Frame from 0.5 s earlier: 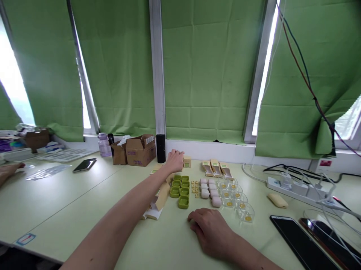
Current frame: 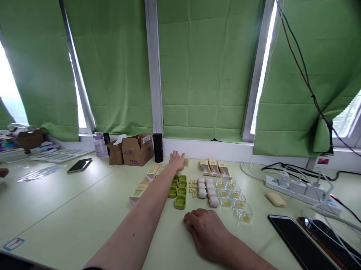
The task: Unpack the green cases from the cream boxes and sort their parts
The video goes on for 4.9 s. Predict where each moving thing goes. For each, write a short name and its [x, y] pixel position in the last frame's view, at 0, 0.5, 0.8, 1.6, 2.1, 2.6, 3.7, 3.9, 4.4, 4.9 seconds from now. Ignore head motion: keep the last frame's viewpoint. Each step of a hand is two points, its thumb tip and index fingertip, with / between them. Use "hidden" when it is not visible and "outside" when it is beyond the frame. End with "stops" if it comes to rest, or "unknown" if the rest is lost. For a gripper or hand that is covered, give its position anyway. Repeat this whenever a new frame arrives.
cream box with green label: [186, 161] [187, 162] [187, 163] [195, 201] [195, 201] [192, 196] stops
left hand: [183, 166]/[184, 155] [187, 165]/[187, 159] [187, 167]/[189, 159] [195, 182]/[189, 181] [190, 194]/[197, 188] [190, 193]/[199, 188] [189, 199]/[197, 196] [190, 199]/[198, 195] [190, 197]/[198, 191] [192, 199]/[199, 190]
right hand: [192, 230]/[186, 227] [192, 230]/[187, 227] [192, 230]/[187, 226] [203, 208]/[203, 183] [202, 211]/[206, 184] [203, 208]/[209, 182] [206, 205]/[206, 192] [206, 205]/[206, 191] [205, 203]/[207, 185] [203, 201]/[206, 187]

